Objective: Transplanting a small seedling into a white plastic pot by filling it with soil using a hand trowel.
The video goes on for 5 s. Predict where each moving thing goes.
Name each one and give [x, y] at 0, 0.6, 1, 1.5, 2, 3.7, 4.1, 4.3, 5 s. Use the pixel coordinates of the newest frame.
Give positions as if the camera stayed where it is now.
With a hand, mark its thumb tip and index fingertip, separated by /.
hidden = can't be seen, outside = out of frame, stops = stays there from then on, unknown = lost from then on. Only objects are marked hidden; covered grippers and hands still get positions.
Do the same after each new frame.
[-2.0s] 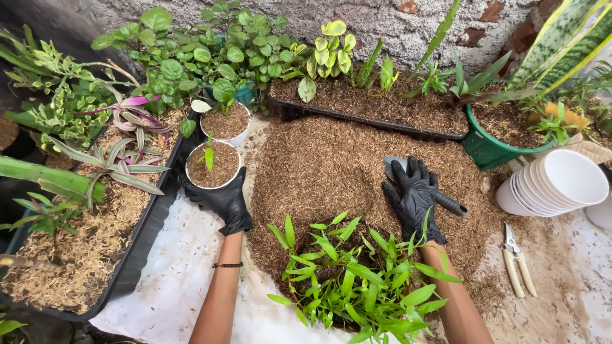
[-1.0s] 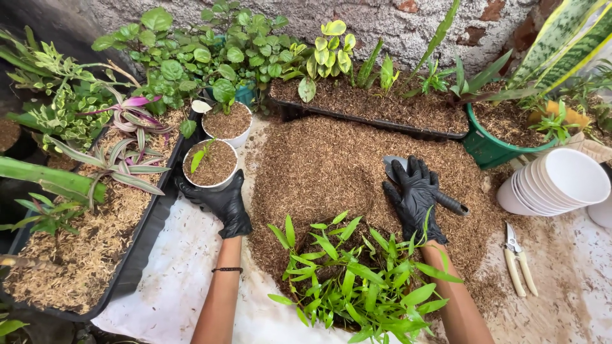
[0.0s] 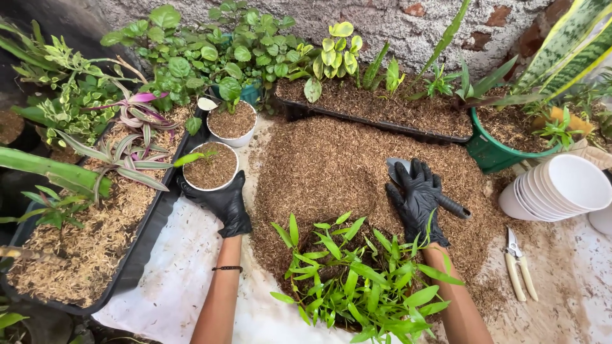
left hand: [243, 172]/[187, 171] [244, 174]/[192, 170] [245, 171]/[193, 167] [247, 169]/[195, 168] [245, 171]/[193, 180] [253, 161]/[254, 146] [253, 155]/[253, 142] [257, 151]/[250, 139] [338, 165]/[341, 146]

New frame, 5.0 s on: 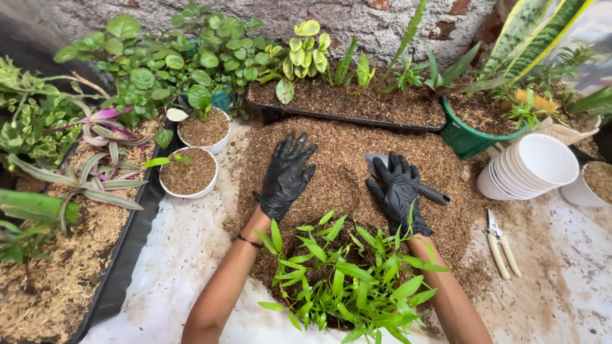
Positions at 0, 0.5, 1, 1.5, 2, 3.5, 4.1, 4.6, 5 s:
dark hand trowel: [405, 181] [409, 179] [413, 190] [413, 212] [384, 193] [337, 189] [365, 180] stops
left hand: [314, 166]/[316, 146] [316, 164]/[321, 145] [316, 163]/[321, 145] [313, 164]/[320, 145] [311, 161]/[320, 146] [279, 162]/[268, 144] [296, 162]/[288, 139] [273, 142]/[259, 128] [284, 136]/[286, 126]
right hand: [367, 182]/[375, 158] [390, 183]/[391, 164] [427, 205]/[422, 190] [438, 220]/[424, 211] [408, 197]/[396, 191] [349, 196]/[344, 186] [378, 179]/[378, 197] [380, 183]/[378, 194] [377, 191]/[381, 182]

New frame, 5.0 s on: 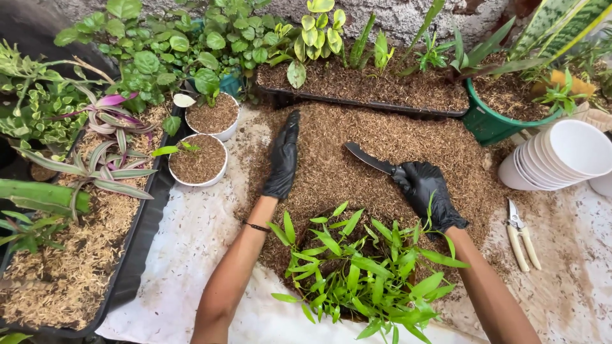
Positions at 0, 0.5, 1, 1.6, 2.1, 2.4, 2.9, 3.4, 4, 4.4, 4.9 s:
dark hand trowel: [382, 166] [381, 165] [382, 165] [384, 164] [388, 165] [388, 170] [362, 178] [363, 176] [411, 170] [362, 177] [399, 170]
left hand: [295, 122]/[297, 110] [303, 137]/[294, 116] [283, 119]/[272, 104] [350, 135]/[347, 107] [289, 146]/[283, 122] [319, 153]/[308, 124] [312, 151]/[315, 128] [312, 150]/[312, 127] stops
right hand: [393, 181]/[398, 170] [395, 175]/[396, 174] [395, 176]/[396, 174] [400, 170]/[398, 177] [395, 184]/[404, 174] [393, 184]/[403, 176] [375, 195]/[381, 189] [370, 193]/[371, 180] [408, 191]/[406, 184] [367, 195]/[371, 186] [399, 185]/[395, 177]

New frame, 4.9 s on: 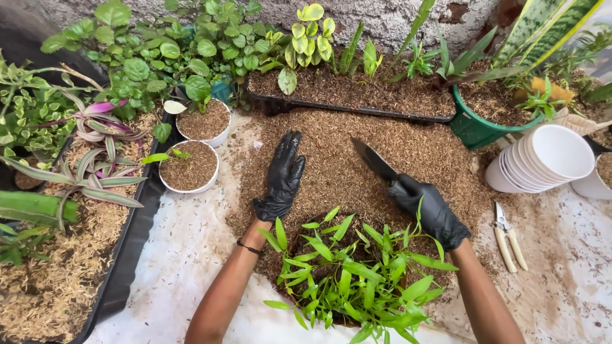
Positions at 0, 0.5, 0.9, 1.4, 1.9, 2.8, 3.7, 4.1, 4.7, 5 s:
dark hand trowel: [390, 176] [353, 166] [401, 169] [405, 180] [454, 181] [383, 158] [406, 169] [357, 174] [392, 182] [362, 191]
right hand: [390, 190]/[386, 182] [352, 171]/[350, 158] [400, 182]/[397, 168] [412, 191]/[407, 182] [467, 187]/[458, 181] [388, 167]/[383, 161] [409, 183]/[410, 171] [363, 186]/[360, 172] [395, 192]/[394, 185] [366, 205]/[365, 192]

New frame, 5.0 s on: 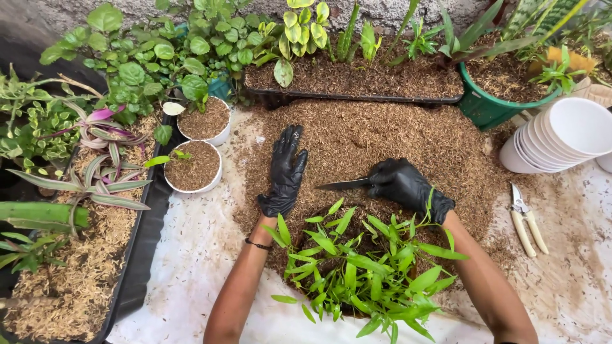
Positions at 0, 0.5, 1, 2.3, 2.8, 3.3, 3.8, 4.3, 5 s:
dark hand trowel: [362, 183] [396, 144] [435, 160] [399, 149] [407, 151] stops
empty white plastic pot: [581, 126] [581, 126] [581, 126] [581, 126] [581, 126] [581, 126] [581, 126] [595, 124] [604, 118]
left hand: [308, 152]/[303, 127] [309, 152]/[303, 127] [309, 152]/[303, 128] [322, 179]/[329, 147] [324, 172]/[329, 146] stops
right hand: [367, 197]/[366, 184] [394, 162]/[401, 146] [449, 175]/[441, 162] [366, 188]/[366, 178] [404, 169]/[397, 156] [379, 185]/[380, 176] [512, 129]/[521, 126] [567, 137]/[571, 127] [569, 135]/[578, 136]

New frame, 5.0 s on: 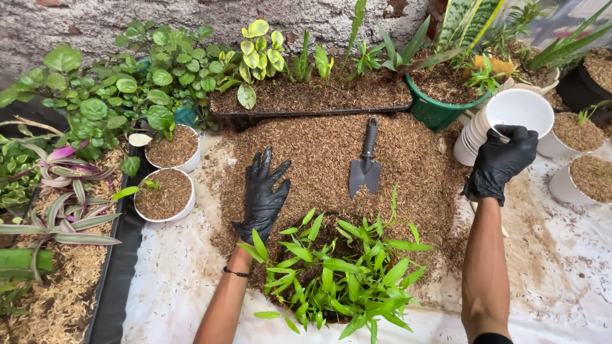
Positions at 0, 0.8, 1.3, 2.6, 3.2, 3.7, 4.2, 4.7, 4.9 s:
empty white plastic pot: [518, 115] [529, 108] [526, 108] [319, 153] [321, 166] [329, 172] [321, 176] [318, 182] [319, 184]
right hand: [495, 131]/[501, 131] [507, 126]/[515, 126] [507, 127]/[512, 128] [335, 176]/[327, 174] [339, 189]/[328, 185] [346, 196]/[338, 193] [340, 199]/[329, 195] [350, 184]/[342, 189] [340, 196]/[337, 197]

